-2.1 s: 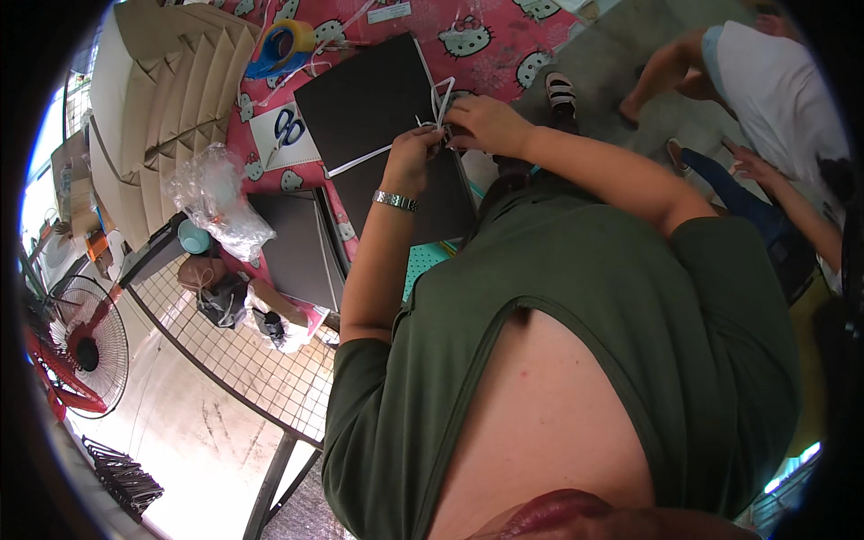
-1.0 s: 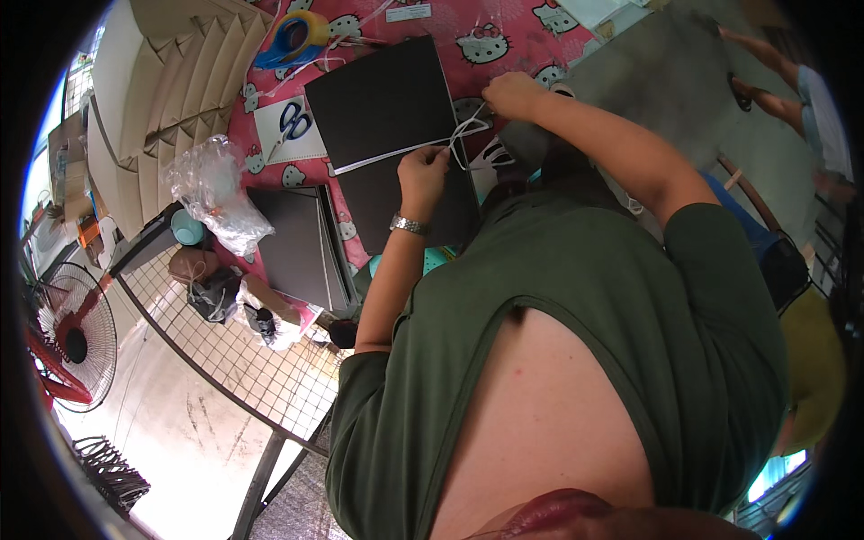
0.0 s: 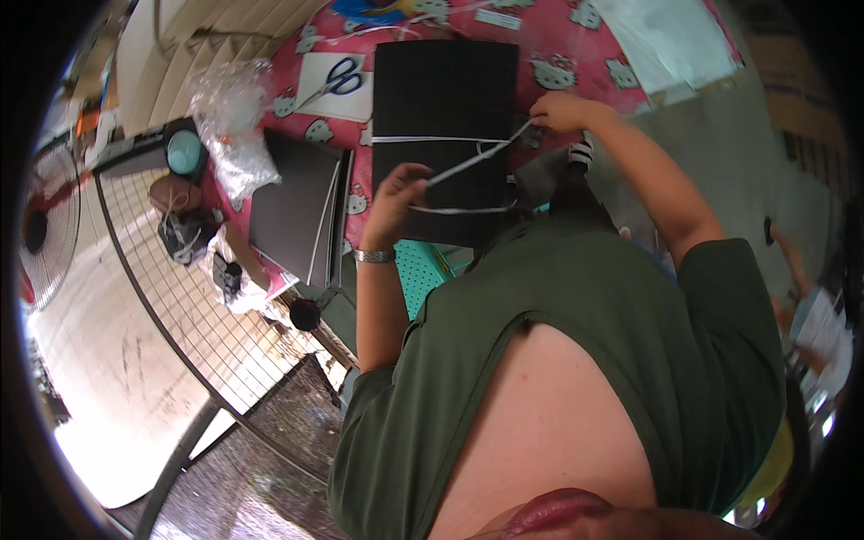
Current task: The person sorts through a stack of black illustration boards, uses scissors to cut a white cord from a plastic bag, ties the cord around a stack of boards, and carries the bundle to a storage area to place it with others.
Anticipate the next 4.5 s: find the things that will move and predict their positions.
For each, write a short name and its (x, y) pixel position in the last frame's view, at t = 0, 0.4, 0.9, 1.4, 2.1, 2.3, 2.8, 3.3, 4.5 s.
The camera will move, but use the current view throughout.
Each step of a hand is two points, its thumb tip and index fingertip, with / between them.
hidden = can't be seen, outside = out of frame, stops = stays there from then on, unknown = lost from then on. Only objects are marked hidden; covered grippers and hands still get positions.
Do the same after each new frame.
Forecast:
white binding cord: (479, 146) (494, 142) (496, 143) (491, 138) (491, 138) (491, 141) stops
left hand: (425, 183)/(428, 172) (471, 223)/(478, 220) (457, 207)/(461, 218) (444, 215)/(448, 226) (473, 151)/(458, 161) (485, 130)/(479, 133) (493, 143)/(490, 154) (492, 144)/(497, 150) (490, 149)/(494, 159)
right hand: (529, 120)/(528, 114) (475, 58)/(475, 50) (521, 143)/(536, 144) (517, 132)/(527, 133) (520, 133)/(518, 126) (507, 171)/(502, 158) (528, 154)/(524, 144) (519, 124)/(515, 133) (504, 161)/(506, 158)

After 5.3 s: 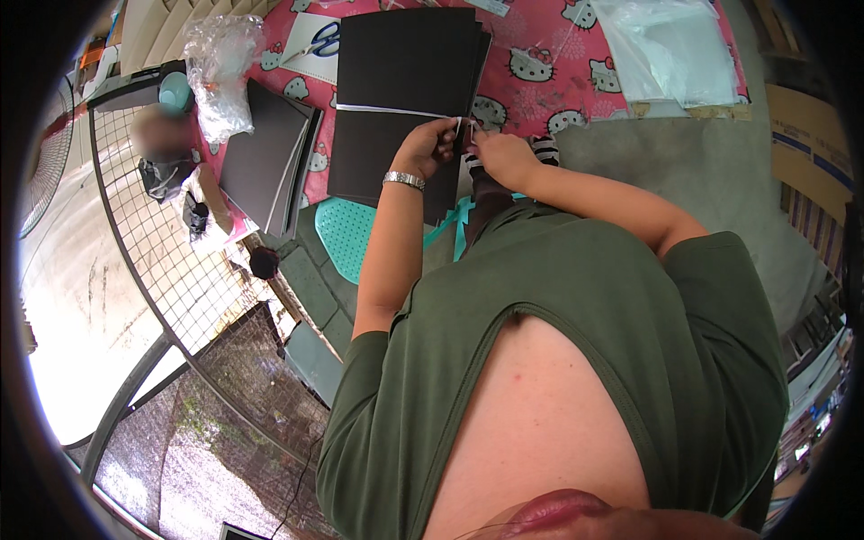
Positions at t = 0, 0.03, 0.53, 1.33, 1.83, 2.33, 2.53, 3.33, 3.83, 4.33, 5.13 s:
blue-handled scissors: (317, 43) (317, 43) (317, 43) (317, 43) (317, 43) (317, 43) (317, 43) (317, 43) (317, 43) (317, 43) (358, 61)
left hand: (453, 118)/(458, 126) (454, 120)/(459, 126) (456, 121)/(451, 119) (456, 124)/(455, 127) (444, 123)/(448, 124) (451, 124)/(453, 126) (453, 126)/(454, 128) (444, 134)/(437, 137) (460, 125)/(448, 129) (457, 145)/(464, 154) (448, 153)/(450, 160)
right hand: (475, 152)/(482, 148) (474, 153)/(480, 148) (444, 103)/(453, 104) (479, 137)/(478, 117) (466, 125)/(461, 116) (465, 130)/(465, 120) (460, 127)/(462, 119) (495, 72)/(494, 81) (460, 164)/(469, 156) (342, 53)/(354, 48) (388, 73)/(385, 65)

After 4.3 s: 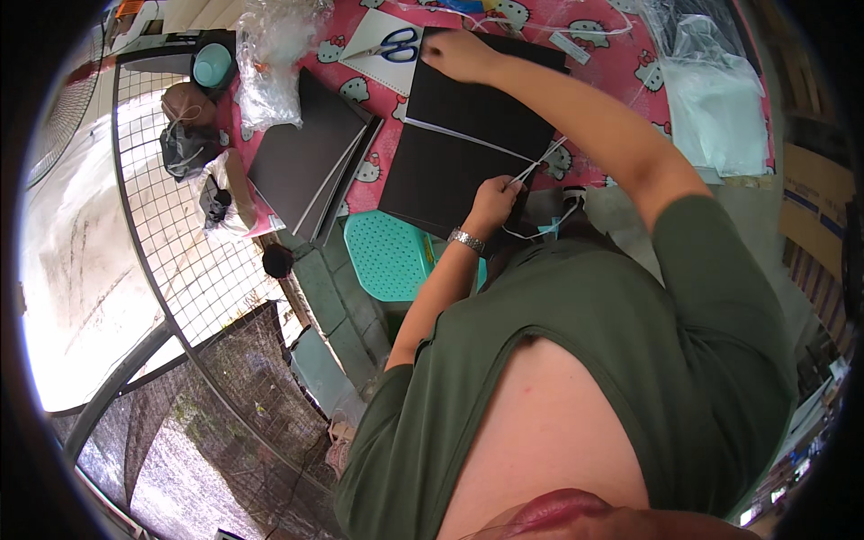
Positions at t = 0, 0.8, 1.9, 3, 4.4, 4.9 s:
blue-handled scissors: (386, 47) (441, 79) (559, 180) (376, 42) stops
clear plastic bag of scraps: (277, 57) (277, 57) (277, 57) (260, 58) (273, 74) (309, 66)
white binding cord: (529, 162) (522, 164) (525, 158) (499, 153) stops
short white cord offcut: hidden hidden hidden outside (271, 12) (336, 33)
left hand: (518, 182)/(521, 192) (509, 189)/(508, 195) (493, 197)/(496, 204) outside (231, 70)/(229, 74) (289, 50)/(283, 29)
right hand: (421, 66)/(432, 63) (469, 98)/(463, 88) (564, 177)/(560, 202) outside/(494, 17) outside (347, 14)/(352, 7)

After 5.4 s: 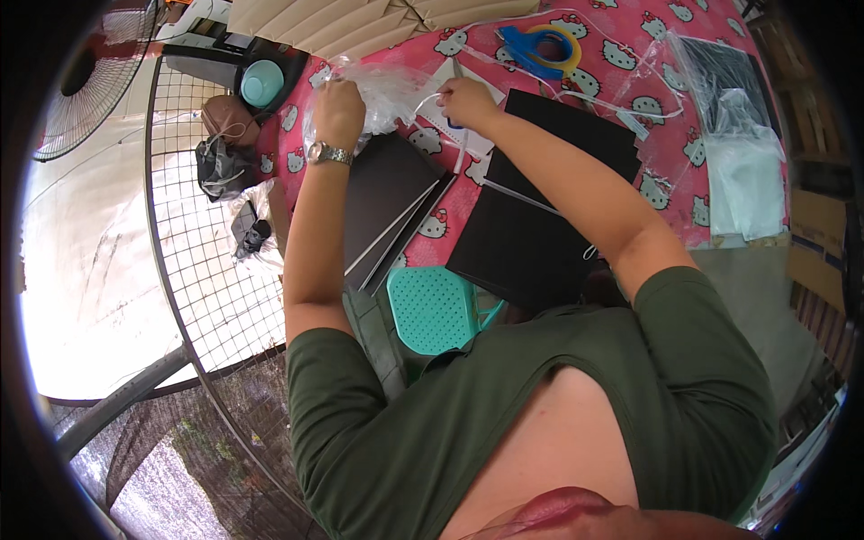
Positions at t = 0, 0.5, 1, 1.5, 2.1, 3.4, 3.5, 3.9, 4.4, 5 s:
clear plastic bag of scraps: (378, 97) (359, 117) (359, 192) (380, 196) (403, 174) (586, 386) (582, 401) (583, 426) (602, 429) (604, 434)
short white cord offcut: (425, 104) (454, 148) (463, 198) (472, 253) (464, 221) hidden hidden hidden hidden hidden
loose white cord scraps: (614, 108) (614, 108) (614, 108) (614, 108) (614, 108) (569, 96) (575, 58) (611, 81) (730, 39) (606, 13)
left hand: (352, 96)/(355, 89) (346, 161)/(340, 105) (342, 267)/(311, 251) (350, 239)/(311, 223) (374, 220)/(332, 185) (517, 472)/(473, 482) (527, 479)/(483, 488) (535, 487)/(490, 497) (549, 472)/(510, 478) (571, 439)/(563, 426)
right hand: (442, 101)/(441, 101) (371, 121)/(368, 120) (383, 224)/(378, 214) (410, 202)/(401, 204) (453, 180)/(425, 179) (599, 99)/(598, 87) (604, 74)/(601, 68) (638, 97)/(641, 91) (730, 7)/outside outside

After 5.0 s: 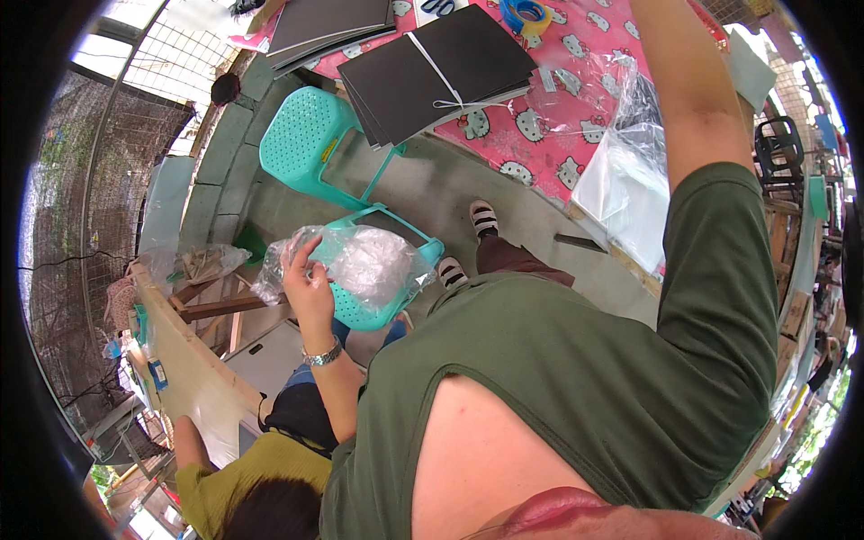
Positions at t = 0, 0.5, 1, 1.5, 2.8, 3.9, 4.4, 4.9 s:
clear plastic bag of scraps: (351, 266) (359, 242) (371, 211) (370, 219) (357, 290) (351, 298) (395, 253) (449, 158)
loose white cord scraps: (581, 5) outside outside (401, 140) (444, 273) (416, 269) hidden hidden
left hand: (318, 265)/(318, 239) (324, 260)/(317, 238) (327, 260)/(312, 239) (323, 248)/(297, 224) (345, 325)/(312, 302) (349, 334)/(312, 319) (417, 271)/(406, 240) (374, 262)/(346, 264)
right hand: outside outside outside (415, 146)/(411, 165) (363, 288)/(365, 276) (409, 270)/(375, 248) (431, 249)/(424, 246) (460, 148)/(461, 143)

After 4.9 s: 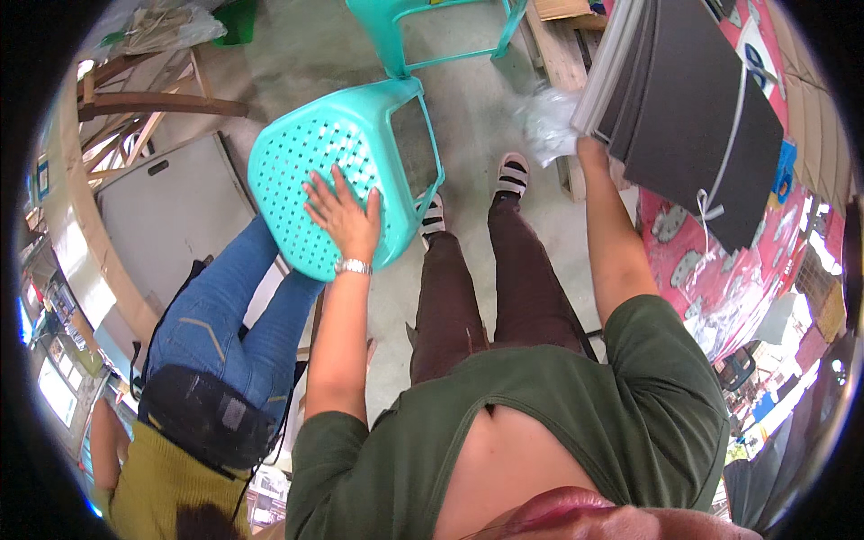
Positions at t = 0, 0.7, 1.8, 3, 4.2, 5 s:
cord-tied stack of black boards: (695, 121) (695, 121) (724, 128) (766, 142) (766, 142) (704, 222)
stack of black boards: hidden hidden hidden hidden (683, 108) (620, 74)
left hand: (375, 190)/(334, 166) (377, 191)/(333, 170) (597, 7)/outside unknown
right hand: (573, 130)/(578, 125) (471, 186)/(477, 157) (731, 175)/(744, 191) unknown

